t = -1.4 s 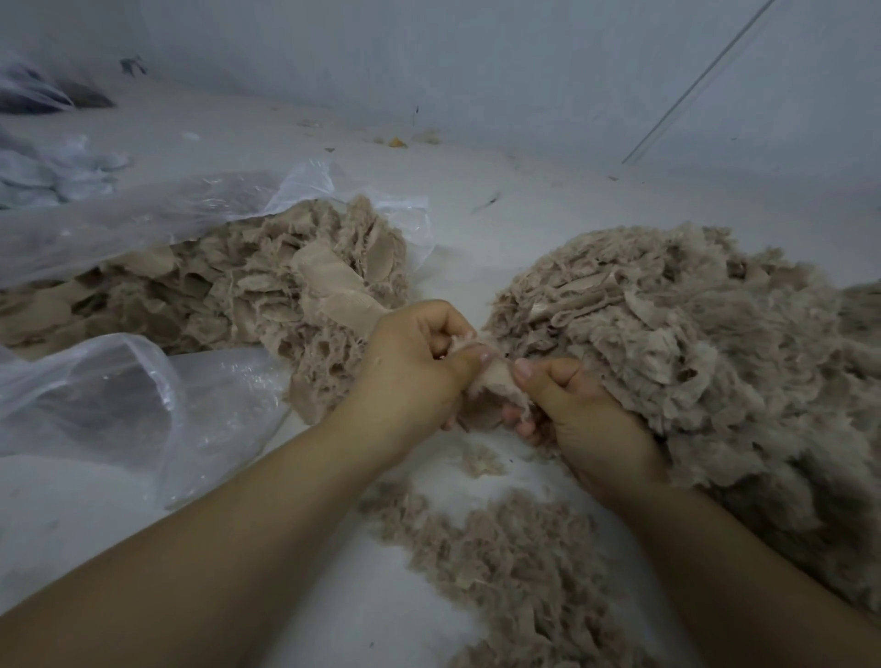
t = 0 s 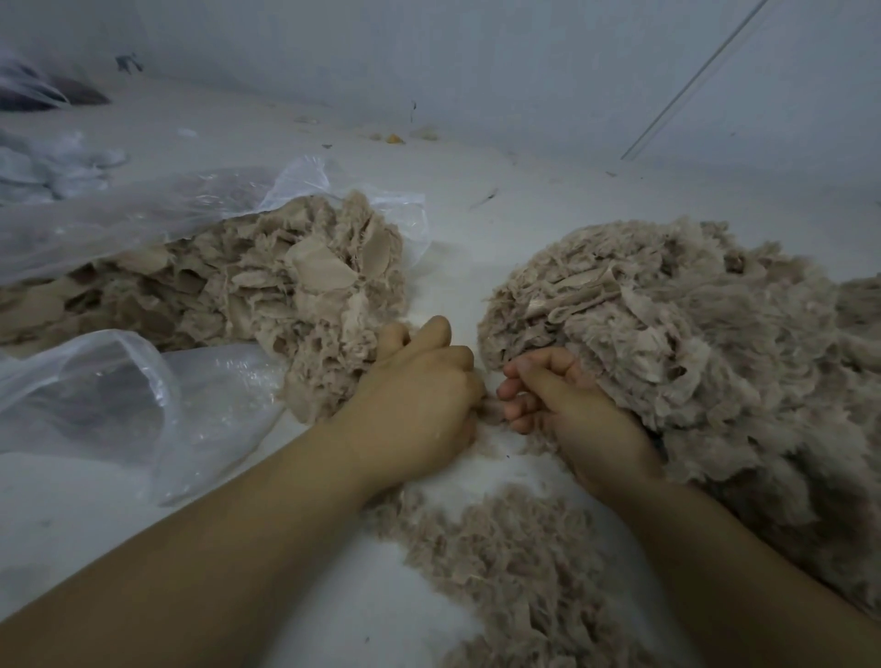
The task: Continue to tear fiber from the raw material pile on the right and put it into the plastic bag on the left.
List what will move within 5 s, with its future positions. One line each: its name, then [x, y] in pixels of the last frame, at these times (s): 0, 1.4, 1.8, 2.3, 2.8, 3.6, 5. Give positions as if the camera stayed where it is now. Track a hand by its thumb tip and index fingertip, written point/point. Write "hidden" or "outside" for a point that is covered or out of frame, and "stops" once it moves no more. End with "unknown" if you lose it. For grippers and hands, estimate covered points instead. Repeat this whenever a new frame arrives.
beige fiber piece: [490, 408] [495, 380] [499, 374] hidden hidden hidden hidden
left hand: [465, 406]/[452, 412] [496, 366]/[490, 395] [495, 363]/[482, 392] [382, 298]/[380, 267] [388, 362]/[402, 359] [401, 336]/[401, 315] [468, 411]/[470, 396]
right hand: [514, 359]/[506, 370] [505, 360]/[506, 357] [524, 347]/[515, 368] [551, 328]/[507, 330] [569, 322]/[522, 306] [563, 327]/[517, 321] [577, 325]/[529, 318]

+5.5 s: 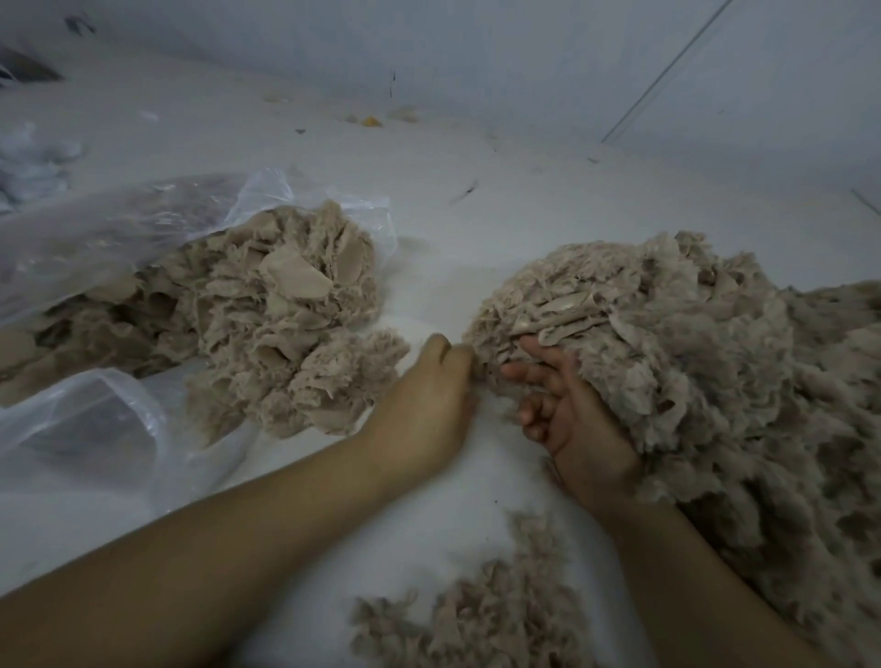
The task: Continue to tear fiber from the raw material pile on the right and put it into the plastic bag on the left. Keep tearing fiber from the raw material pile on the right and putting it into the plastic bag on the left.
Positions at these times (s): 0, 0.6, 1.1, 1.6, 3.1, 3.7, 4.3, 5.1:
beige fiber piece: hidden [480, 393] [473, 409] [447, 415] [461, 395] [477, 406] [477, 433] [403, 399]
left hand: [470, 392]/[472, 365] [469, 409]/[460, 414] [449, 434]/[435, 431] [422, 425]/[395, 441] [448, 355]/[458, 396] [469, 389]/[457, 414] [488, 380]/[479, 400] [368, 360]/[373, 353]
right hand: [560, 348]/[517, 343] [526, 340]/[476, 345] [488, 369]/[478, 371] [509, 366]/[511, 384] [485, 391]/[486, 405] [503, 355]/[480, 402] [476, 406]/[477, 429] [482, 394]/[473, 361]

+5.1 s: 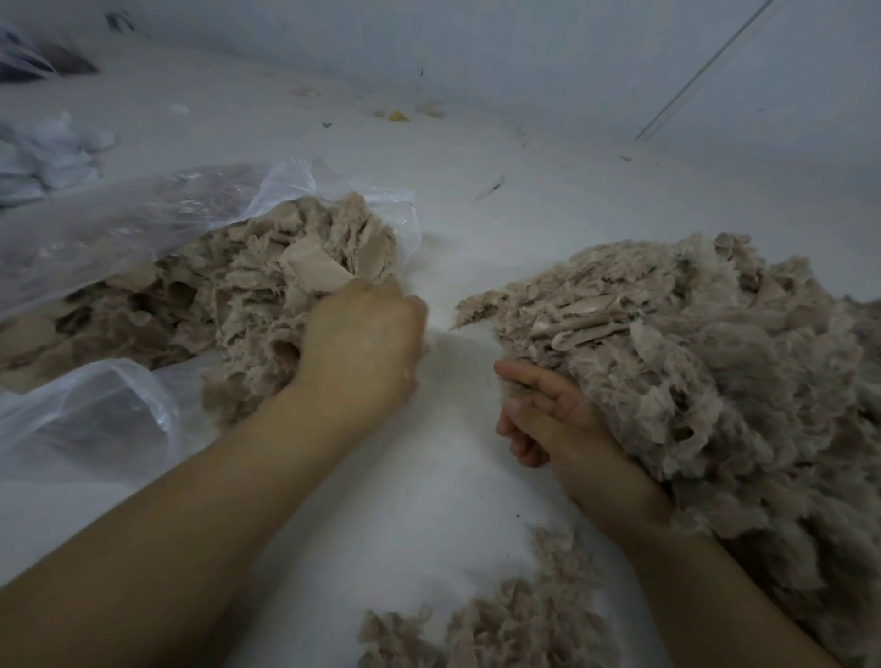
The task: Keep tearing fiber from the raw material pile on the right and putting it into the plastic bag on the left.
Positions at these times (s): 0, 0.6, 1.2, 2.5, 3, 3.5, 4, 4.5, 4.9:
beige fiber piece: [421, 402] [367, 374] [367, 374] [367, 374] [367, 374] [367, 374] hidden hidden hidden
beige fiber piece: [476, 307] [497, 340] [497, 422] [490, 434] [512, 426] [512, 444] [474, 386] [379, 372] [379, 372]
left hand: [386, 359]/[392, 352] [483, 339]/[483, 357] [489, 402]/[493, 414] [485, 377]/[480, 407] [481, 461]/[478, 448] [514, 396]/[499, 409] [454, 337]/[453, 358] [515, 373]/[497, 373] [505, 380]/[499, 399]
right hand: [505, 399]/[496, 365] [513, 391]/[518, 346] [501, 393]/[491, 370] [498, 420]/[503, 382] [520, 384]/[499, 390] [515, 388]/[498, 397] [506, 408]/[504, 407] [540, 374]/[526, 338] [536, 372]/[520, 414]

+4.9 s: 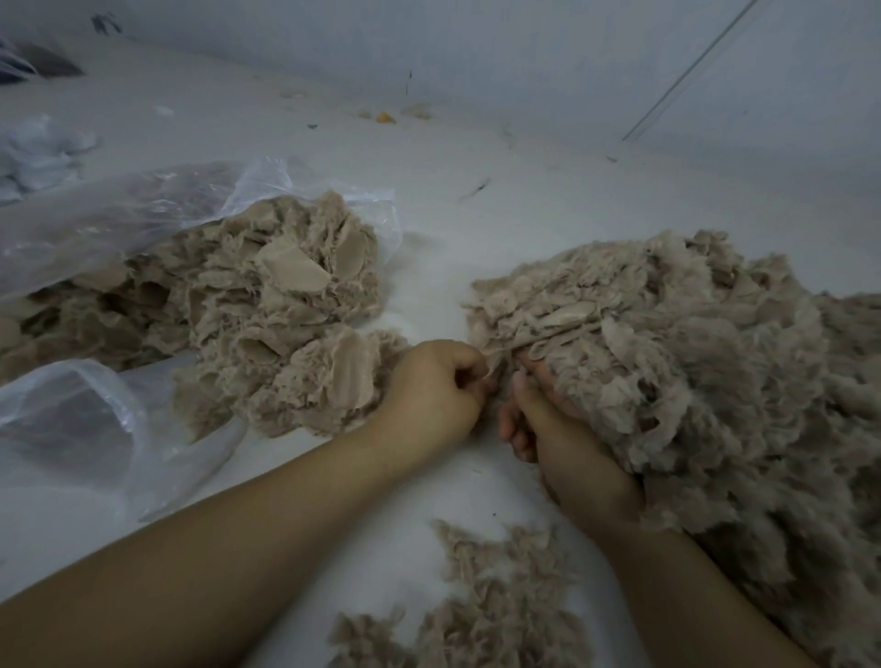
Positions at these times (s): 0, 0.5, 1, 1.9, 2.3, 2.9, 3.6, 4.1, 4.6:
beige fiber piece: [496, 369] [489, 388] [467, 419] [435, 405] [482, 409] [479, 413] [460, 391] [460, 411] [469, 433]
left hand: [484, 378]/[477, 397] [455, 424]/[455, 435] [436, 447]/[408, 445] [417, 443]/[406, 452] [456, 438]/[449, 409] [456, 416]/[455, 439] [443, 363]/[447, 401] [452, 384]/[456, 418] [452, 374]/[454, 413]
right hand: [514, 369]/[496, 412] [500, 378]/[479, 398] [493, 381]/[492, 409] [493, 384]/[467, 379] [477, 403]/[479, 348] [485, 399]/[481, 403] [480, 402]/[482, 429] [460, 431]/[465, 417] [480, 411]/[460, 433]

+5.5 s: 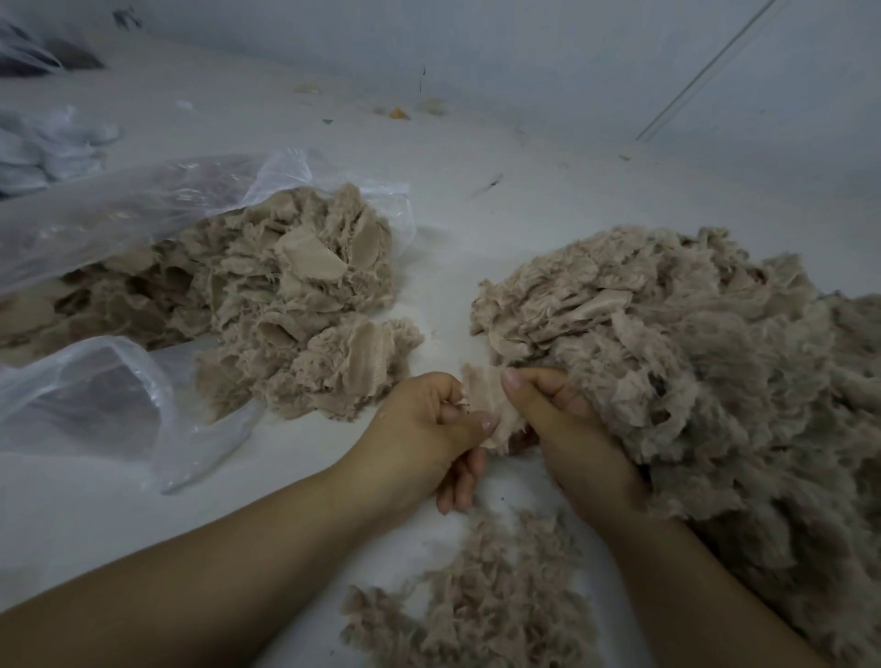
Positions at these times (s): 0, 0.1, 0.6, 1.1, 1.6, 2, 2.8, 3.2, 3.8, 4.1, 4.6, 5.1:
beige fiber piece: [491, 405] [495, 407] [424, 379] [358, 353] stops
beige fiber piece: hidden hidden hidden hidden [507, 374] [476, 403] [501, 429] [471, 430] [486, 408] [492, 404] [489, 392] [483, 409]
left hand: [491, 415]/[474, 418] [495, 411]/[478, 428] [374, 320]/[364, 326] [520, 328]/[501, 359] [522, 390]/[500, 411] [474, 428]/[454, 432] [459, 465]/[440, 462] [441, 432]/[420, 439] [474, 380]/[475, 380] [507, 360]/[480, 385] [507, 370]/[476, 393] [488, 336]/[483, 392]
right hand: [504, 376]/[489, 389] [506, 374]/[489, 386] [495, 391]/[481, 396] [518, 362]/[494, 372] [521, 356]/[503, 342] [534, 350]/[532, 398] [507, 376]/[511, 391] [508, 364]/[513, 394] [488, 388]/[482, 419] [497, 381]/[512, 427] [503, 382]/[521, 433] [500, 386]/[515, 425]

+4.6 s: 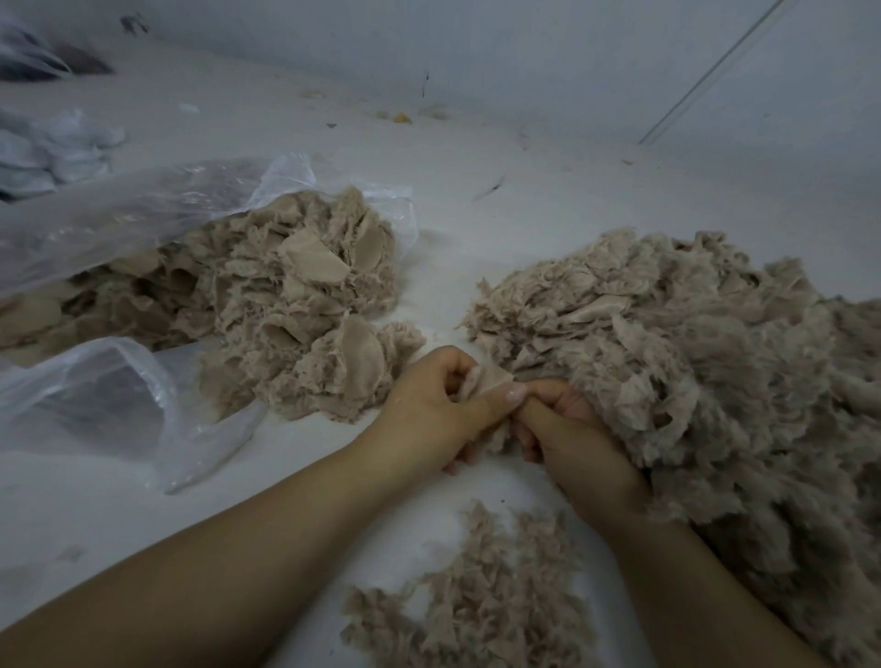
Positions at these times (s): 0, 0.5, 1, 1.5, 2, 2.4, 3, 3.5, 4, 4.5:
beige fiber piece: [490, 394] [484, 411] [484, 388] [483, 385] [434, 346] [403, 346] [357, 346] stops
beige fiber piece: hidden hidden hidden hidden hidden hidden hidden [514, 379] [486, 398] [490, 400]
left hand: [508, 373]/[477, 395] [489, 339]/[484, 394] [484, 374]/[473, 410] [476, 368]/[471, 401] [429, 328]/[415, 347] [353, 345]/[365, 324] [493, 374]/[500, 381] [470, 391]/[469, 413] [478, 397]/[453, 420] [465, 354]/[458, 409]
right hand: [504, 384]/[521, 435] [501, 388]/[515, 427] [494, 378]/[498, 415] [485, 398]/[498, 413] [499, 400]/[495, 409] [498, 394]/[484, 376] [500, 391]/[510, 388] [536, 353]/[519, 324] [508, 377]/[484, 379] [508, 372]/[487, 401]

